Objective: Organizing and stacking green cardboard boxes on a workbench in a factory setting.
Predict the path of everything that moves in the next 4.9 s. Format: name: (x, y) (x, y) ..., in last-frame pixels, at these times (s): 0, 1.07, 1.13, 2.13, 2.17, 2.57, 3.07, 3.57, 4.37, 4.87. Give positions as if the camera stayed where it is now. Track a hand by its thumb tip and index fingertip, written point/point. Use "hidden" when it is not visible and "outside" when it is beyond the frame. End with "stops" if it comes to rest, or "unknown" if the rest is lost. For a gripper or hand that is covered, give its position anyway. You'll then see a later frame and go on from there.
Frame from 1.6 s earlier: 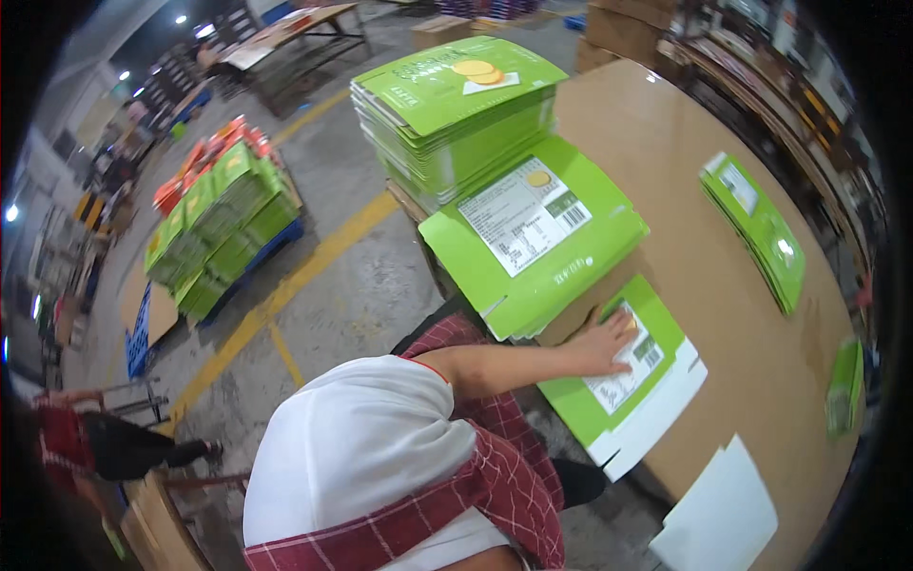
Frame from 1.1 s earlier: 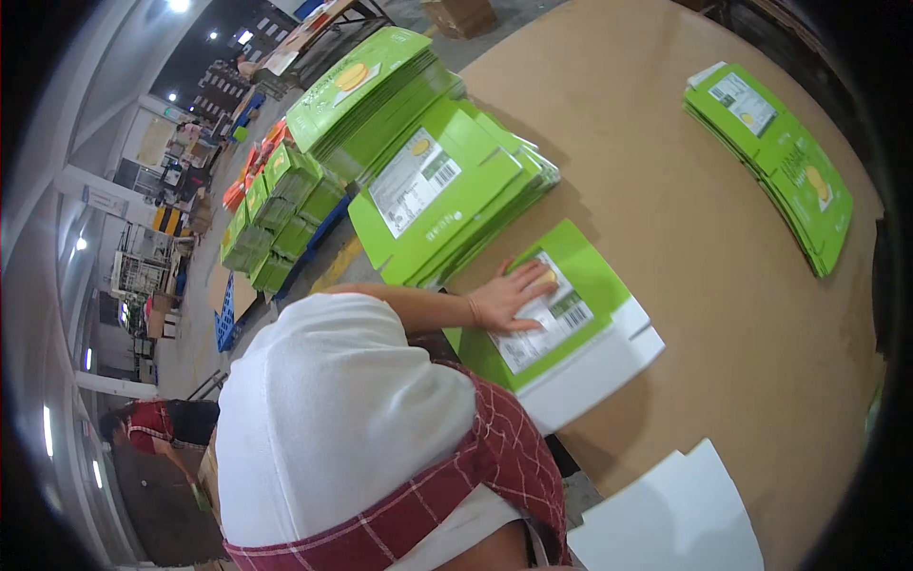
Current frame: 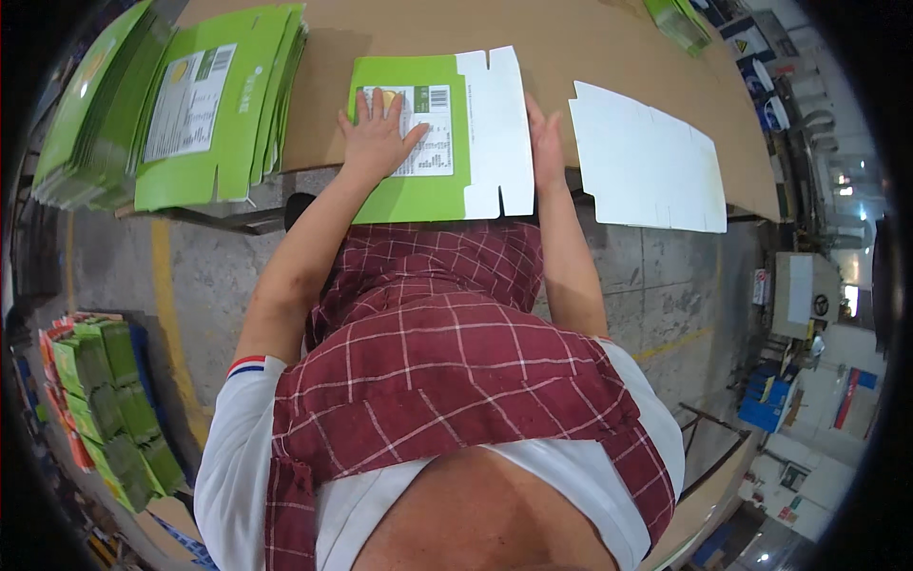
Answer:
green and white flat carton: (649, 161) (640, 162) (641, 159) (465, 143) (467, 142) (450, 142) (446, 143) (461, 136) hidden hidden
green and white flat carton: hidden hidden hidden (643, 159) (643, 159) (643, 159) (643, 159) (646, 158) (455, 119) (460, 126)
left hand: (424, 129)/(395, 94) (447, 119)/(423, 88) (446, 122)/(423, 89) (421, 124)/(406, 94) (421, 124)/(406, 94) (421, 124)/(404, 94) (415, 127)/(395, 96) (438, 115)/(411, 79) (433, 93)/(400, 68) (432, 113)/(409, 82)
right hand: (558, 113)/(514, 97) (574, 184)/(585, 151) (585, 180)/(585, 146) (566, 140)/(568, 133) (569, 137)/(566, 132) (481, 131)/(505, 106) (487, 143)/(500, 117) (570, 179)/(599, 157) (500, 155)/(493, 139) (538, 92)/(528, 81)

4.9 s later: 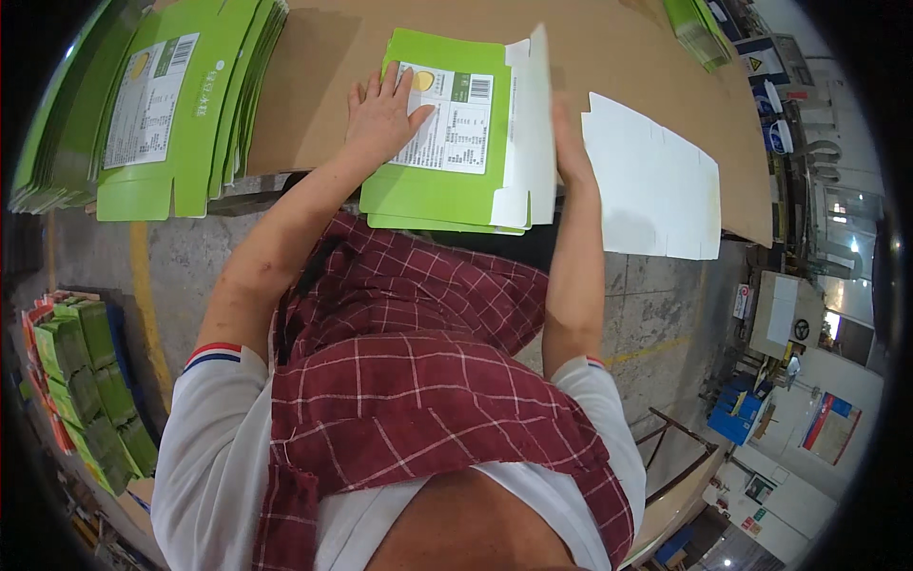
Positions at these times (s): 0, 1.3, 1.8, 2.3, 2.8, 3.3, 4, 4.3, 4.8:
green and white flat carton: (655, 181) (457, 124) (465, 132) (452, 131) (448, 129) (448, 129) (448, 129) hidden hidden
green and white flat carton: hidden (651, 180) (651, 180) (651, 180) (650, 175) (637, 175) (532, 127) (458, 125) (456, 132)
left hand: (427, 108)/(404, 70) (405, 66)/(390, 47) (426, 106)/(409, 69) (423, 104)/(404, 68) (420, 100)/(402, 65) (423, 102)/(404, 66) (423, 90)/(401, 64) (416, 79)/(387, 54) (415, 101)/(403, 69)
right hand: (548, 99)/(537, 82) (505, 157)/(504, 138) (588, 125)/(554, 109) (482, 223)/(502, 184) (590, 200)/(604, 182) (561, 187)/(573, 159) (571, 161)/(572, 138) (521, 171)/(519, 147) (576, 141)/(570, 122)

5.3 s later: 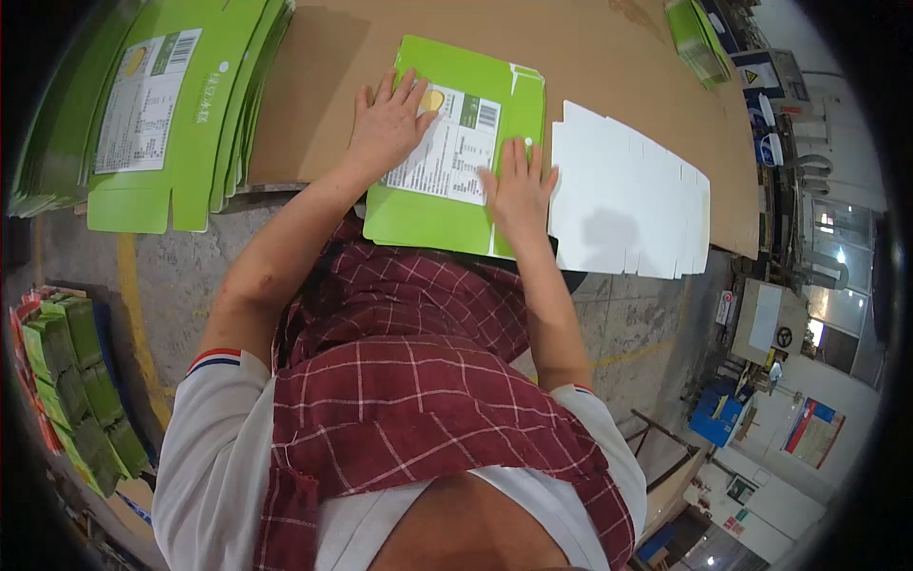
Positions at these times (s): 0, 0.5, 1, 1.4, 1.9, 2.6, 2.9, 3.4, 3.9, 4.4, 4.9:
green and white flat carton: (628, 193) (628, 193) (599, 172) (458, 144) (467, 151) (459, 155) (459, 155) (459, 155) hidden hidden hidden
green and white flat carton: hidden hidden (650, 206) (650, 206) (650, 206) (650, 206) (655, 206) (515, 153) (474, 153) (466, 152) (475, 151)
left hand: (429, 113)/(420, 80) (427, 109)/(417, 76) (431, 108)/(420, 75) (417, 66)/(408, 50) (428, 102)/(414, 69) (427, 103)/(413, 70) (435, 100)/(421, 68) (428, 66)/(419, 50) (429, 103)/(404, 64) stops
right hand: (482, 171)/(514, 143) (529, 237)/(576, 202) (601, 220)/(603, 200) (498, 200)/(502, 178) (574, 177)/(561, 172) (569, 226)/(577, 209) (593, 226)/(608, 205) (555, 204)/(572, 173) (391, 535)/(372, 518) outside (578, 155)/(553, 139)

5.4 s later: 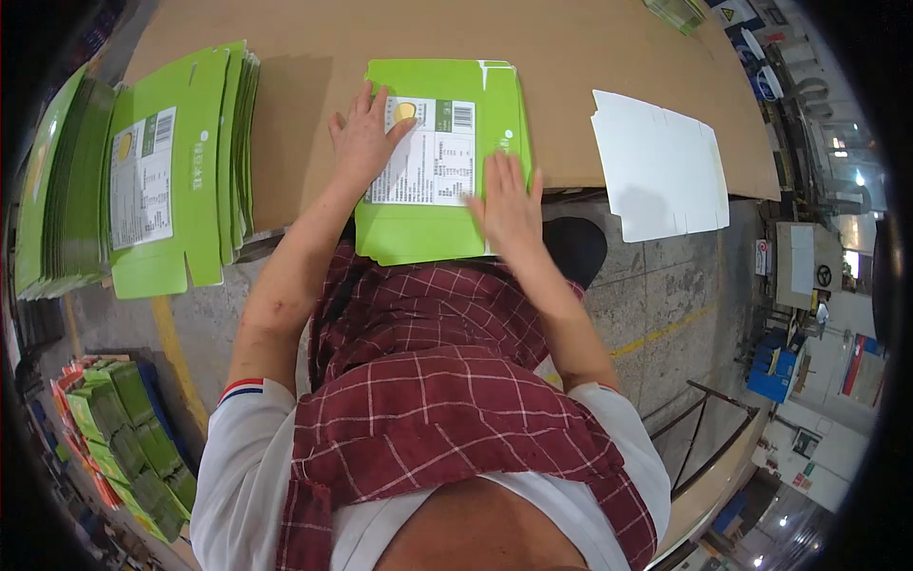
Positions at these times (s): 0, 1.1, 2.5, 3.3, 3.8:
green and white flat carton: (444, 160) (404, 163) hidden hidden hidden
green and white flat carton: (660, 166) (515, 138) (447, 153) (394, 193) hidden
green and white flat carton: hidden (669, 182) (669, 182) (487, 144) (456, 154)
left hand: (409, 122)/(377, 90) (405, 104)/(394, 84) (395, 125)/(368, 90) (397, 100)/(385, 71) (402, 114)/(380, 85)
right hand: (467, 198)/(492, 159) (588, 181)/(578, 148) (504, 239)/(513, 208) (551, 209)/(558, 170) (614, 208)/(601, 195)

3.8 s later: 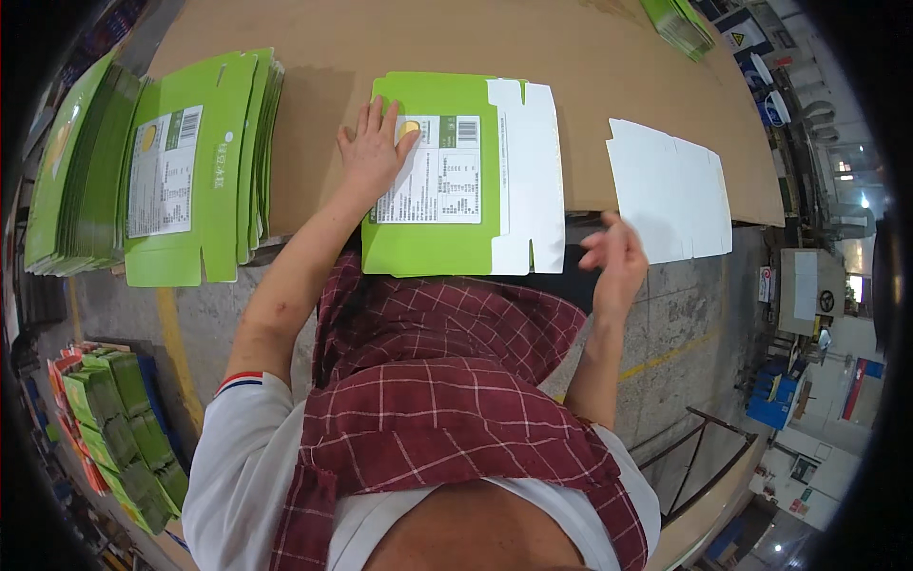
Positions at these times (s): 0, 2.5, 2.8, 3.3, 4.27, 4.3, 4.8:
green and white flat carton: (461, 174) (386, 246) (386, 246) (386, 246) hidden hidden hidden
green and white flat carton: (671, 190) (458, 157) (445, 147) (522, 118) (459, 174) (461, 172) (468, 177)
left hand: (412, 133)/(392, 104) (380, 107)/(400, 101) (377, 91)/(378, 84) (407, 126)/(397, 109) (405, 122)/(394, 98) (409, 122)/(397, 98) (442, 157)/(424, 117)
right hand: (612, 230)/(600, 218) (550, 201)/(550, 161) (514, 187)/(507, 166) (599, 168)/(603, 141) (500, 206)/(502, 183) (500, 207)/(502, 184) (582, 173)/(575, 168)

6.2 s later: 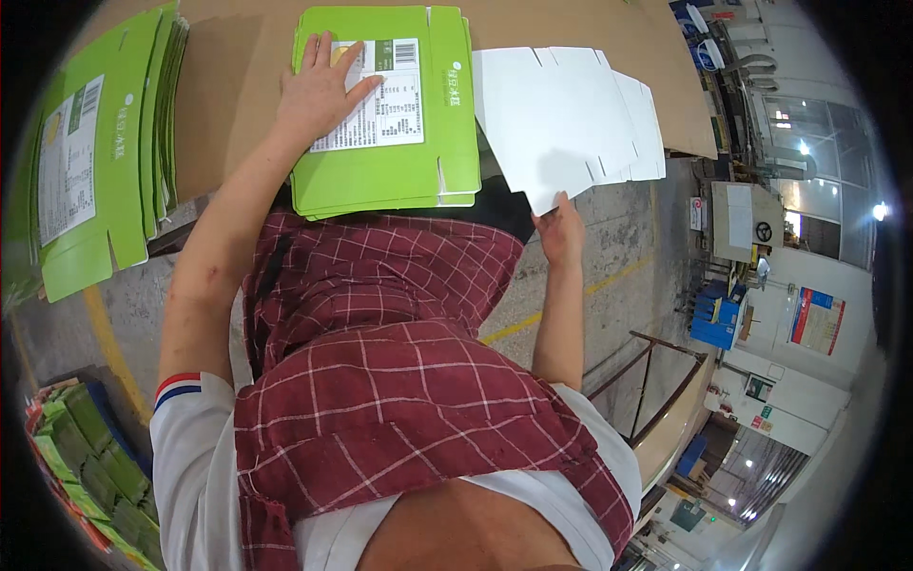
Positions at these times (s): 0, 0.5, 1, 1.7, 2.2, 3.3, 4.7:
green and white flat carton: (553, 123) (583, 107) (489, 81) (392, 107) (377, 113) (380, 106) (380, 106)
green and white flat carton: hidden hidden (610, 117) (610, 117) (610, 117) (604, 121) (514, 85)
left hand: (373, 80)/(354, 41) (375, 80)/(353, 42) (362, 41)/(337, 24) (364, 82)/(329, 41) (363, 84)/(328, 42) (358, 78)/(327, 37) (369, 77)/(335, 36)
right hand: (560, 191)/(552, 189) (557, 159)/(564, 140) (526, 115)/(509, 105) (530, 110)/(518, 116) (416, 94)/(444, 62) (542, 138)/(548, 138) (555, 135)/(546, 117)

